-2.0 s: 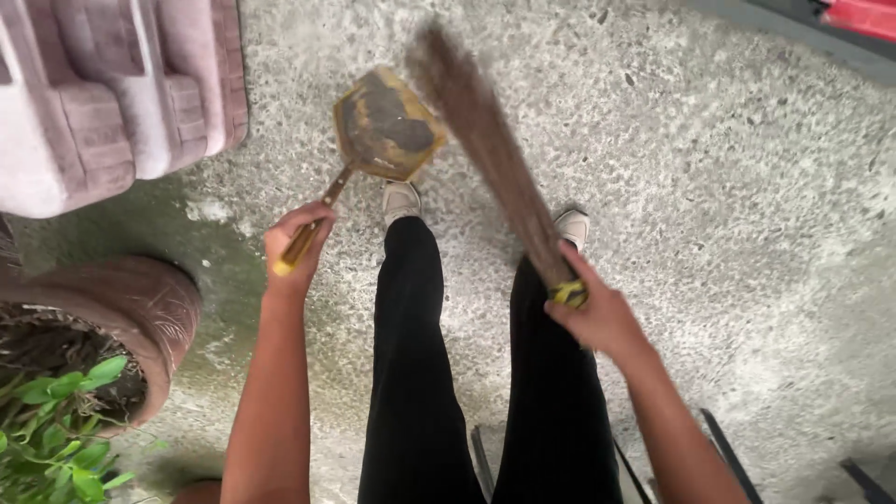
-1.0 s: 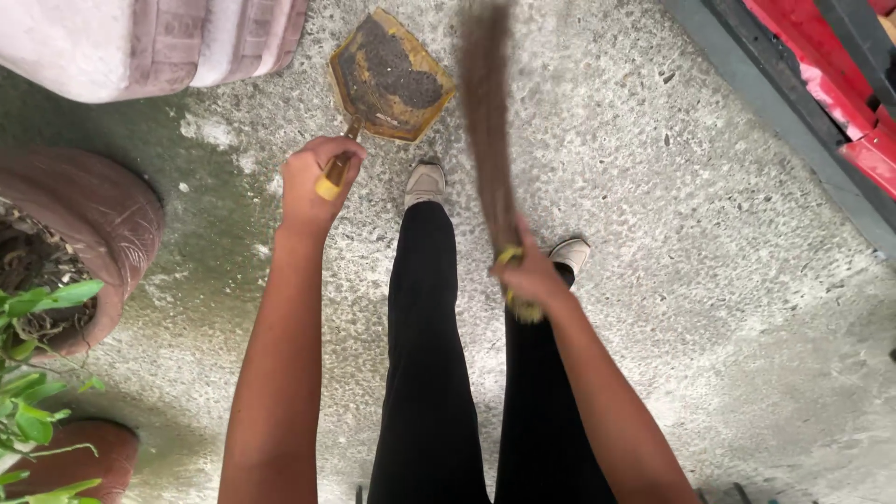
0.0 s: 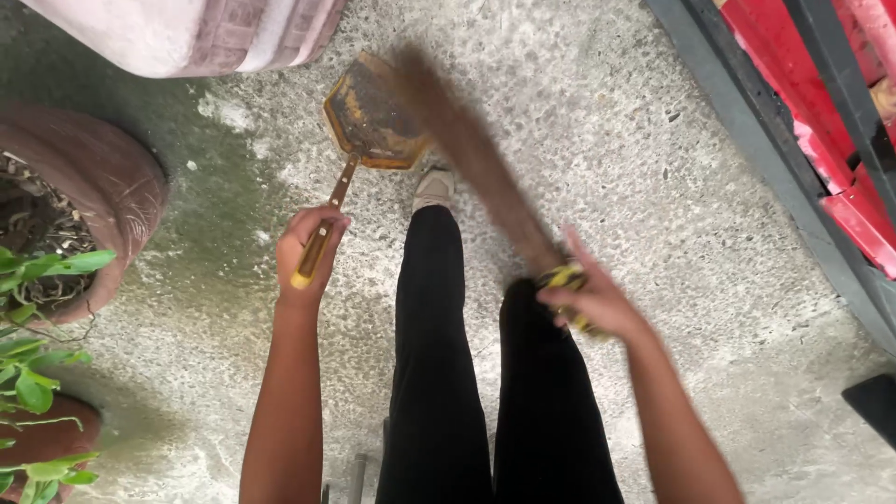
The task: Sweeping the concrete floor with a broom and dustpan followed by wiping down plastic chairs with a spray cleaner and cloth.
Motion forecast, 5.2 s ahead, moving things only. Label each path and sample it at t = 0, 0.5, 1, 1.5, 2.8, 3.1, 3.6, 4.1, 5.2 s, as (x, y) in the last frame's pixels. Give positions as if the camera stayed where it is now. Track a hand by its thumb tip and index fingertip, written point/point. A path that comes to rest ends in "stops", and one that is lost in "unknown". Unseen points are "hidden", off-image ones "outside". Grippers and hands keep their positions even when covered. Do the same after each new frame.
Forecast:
yellow long-handled dustpan: (368, 126) (358, 151) (330, 173) (324, 178) (299, 223) (309, 247) (308, 248) (314, 240) (395, 142)
brown stick broom with yellow binding: (493, 185) (439, 240) (541, 138) (450, 201) (378, 257) (444, 146) (413, 275) (404, 326) (673, 379)
left hand: (346, 222)/(341, 217) (333, 241)/(333, 237) (287, 270)/(283, 267) (291, 279)/(290, 277) (288, 309)/(288, 309) (301, 346)/(304, 346) (301, 342)/(302, 342) (298, 335)/(299, 335) (355, 184)/(351, 162)
right hand: (543, 298)/(573, 224) (467, 345)/(473, 280) (527, 231)/(563, 175) (486, 310)/(506, 240) (437, 338)/(436, 268) (440, 260)/(476, 191) (459, 358)/(454, 285) (454, 396)/(444, 330) (659, 495)/(597, 463)

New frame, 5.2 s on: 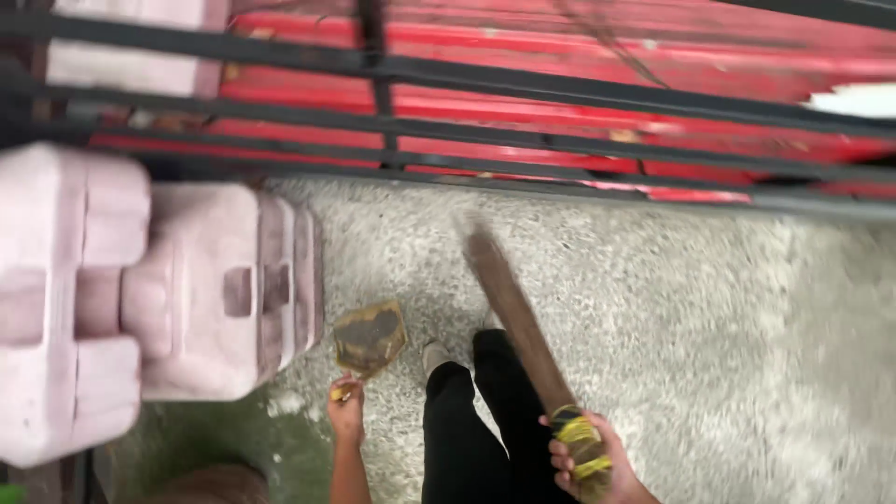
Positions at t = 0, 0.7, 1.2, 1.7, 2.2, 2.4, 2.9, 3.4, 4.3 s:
yellow long-handled dustpan: (367, 346) (574, 349) (804, 383) outside outside outside outside outside outside
brown stick broom with yellow binding: (532, 353) (770, 468) outside outside outside outside outside outside outside
left hand: (359, 381)/(350, 370) (526, 412)/(523, 415) (738, 388)/(725, 397) outside outside outside outside outside outside
right hand: (571, 416)/(542, 427) outside outside outside outside outside outside outside outside

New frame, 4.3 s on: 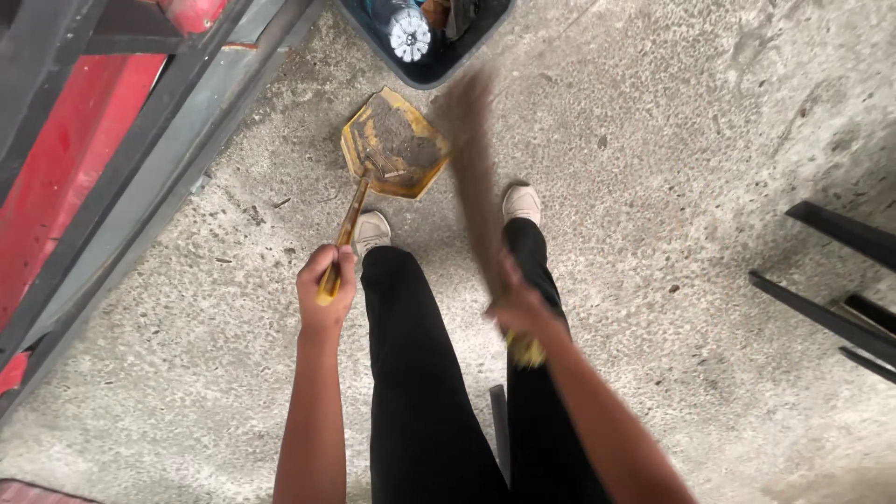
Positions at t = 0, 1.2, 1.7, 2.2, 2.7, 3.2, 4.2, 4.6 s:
yellow long-handled dustpan: (389, 154) (220, 213) (222, 214) (226, 259) (256, 279) (250, 284) (264, 314) (235, 299)
brown stick broom with yellow binding: (484, 217) (425, 272) (303, 310) (320, 292) (283, 217) (323, 299) (330, 359) (454, 327)
left hand: (348, 248)/(342, 270) (191, 308)/(187, 319) (185, 315)/(182, 328) (202, 358)/(206, 377) (213, 389)/(227, 398) (222, 397)/(237, 400) (224, 436)/(234, 433) (187, 463)/(199, 463)
right hand: (485, 312)/(508, 249) (415, 372)/(445, 305) (341, 402)/(351, 323) (355, 381)/(352, 314) (305, 309)/(322, 239) (373, 372)/(347, 297) (385, 426)/(363, 355) (478, 414)/(483, 330)

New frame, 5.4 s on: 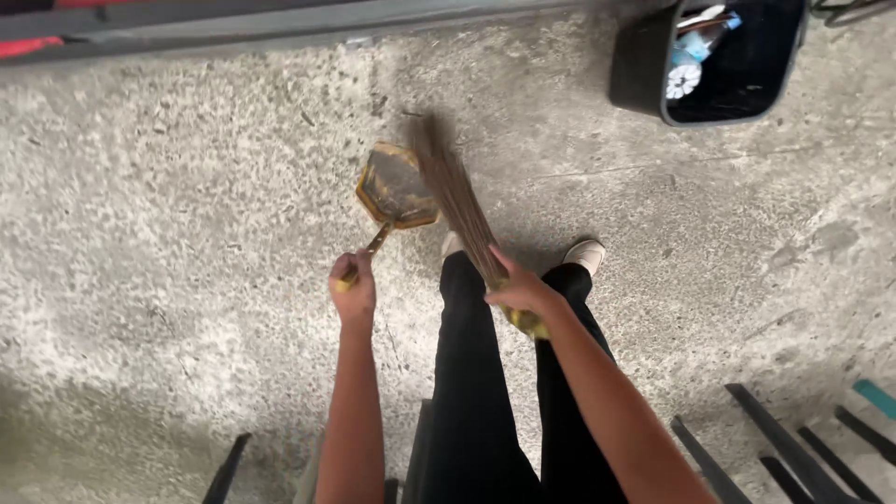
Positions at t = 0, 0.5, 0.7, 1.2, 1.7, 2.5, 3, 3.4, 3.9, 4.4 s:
yellow long-handled dustpan: (396, 196) (403, 208) (486, 200) outside (828, 84) outside outside (886, 140) (858, 141) (824, 152)
brown stick broom with yellow binding: (469, 224) (569, 290) (594, 317) (604, 334) (606, 339) (803, 340) outside outside (885, 185) (849, 198)
left hand: (359, 254)/(365, 260) (387, 278)/(393, 274) (455, 306)/(463, 299) (660, 327)/(675, 329) (609, 263)/(608, 264) outside (844, 250)/(846, 256) (823, 193)/(823, 197) (816, 201)/(829, 196) (789, 221)/(798, 216)
right hand: (493, 301)/(495, 244) (583, 373)/(593, 308) (588, 377)/(610, 327) (594, 390)/(605, 343) (592, 394)/(607, 351) (758, 398)/(795, 377) outside outside outside (889, 287)/(871, 224)

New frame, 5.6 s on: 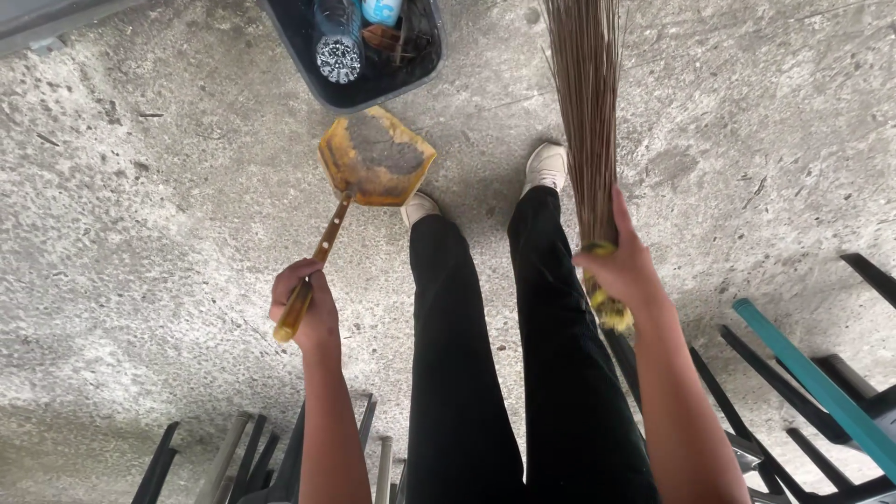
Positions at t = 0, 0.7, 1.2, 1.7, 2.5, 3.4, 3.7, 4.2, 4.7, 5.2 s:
yellow long-handled dustpan: (371, 168) (366, 173) (391, 171) (616, 13) outside outside outside outside outside outside
brown stick broom with yellow binding: (594, 161) (538, 231) (541, 274) (860, 87) (831, 20) (828, 94) (752, 62) (687, 51) (728, 103) (705, 52)
left hand: (315, 264)/(317, 268) (320, 254)/(327, 254) (353, 258)/(355, 260) (530, 114)/(530, 117) outside outside outside outside outside (537, 13)/(535, 11)
right hand: (577, 262)/(622, 187) (542, 336)/(572, 260) (565, 371)/(583, 291) (816, 142)/(869, 102) (804, 44)/(828, 19) (795, 162)/(846, 99) (723, 108)/(760, 61) (652, 100)/(696, 58) (768, 210)/(769, 139) (682, 89)/(711, 35)

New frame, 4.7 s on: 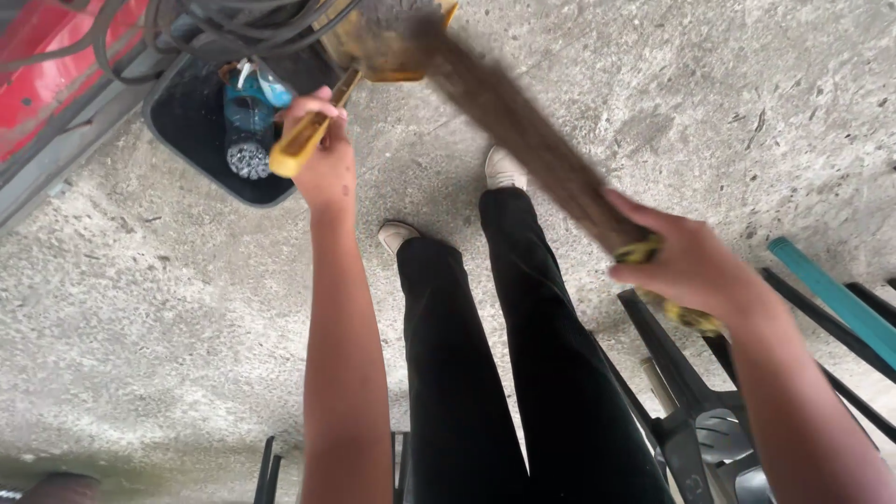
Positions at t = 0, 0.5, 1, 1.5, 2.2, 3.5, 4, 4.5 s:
yellow long-handled dustpan: (375, 45) (380, 89) (398, 120) (394, 147) (368, 197) (256, 434) outside (301, 364)
brown stick broom with yellow binding: (557, 171) (531, 117) (539, 183) (508, 223) (509, 314) outside (560, 455) (517, 269)
left hand: (340, 108)/(329, 110) (356, 130)/(347, 137) (384, 186)/(375, 196) (399, 257)/(393, 262) (351, 292)/(349, 296) (316, 478)/(324, 480) outside (320, 482)/outside
right hand: (607, 279)/(612, 193) (512, 163)/(539, 90) (567, 284)/(580, 199) (564, 313)/(571, 238) (546, 412)/(556, 344) outside outside/(587, 442) (510, 303)/(526, 244)

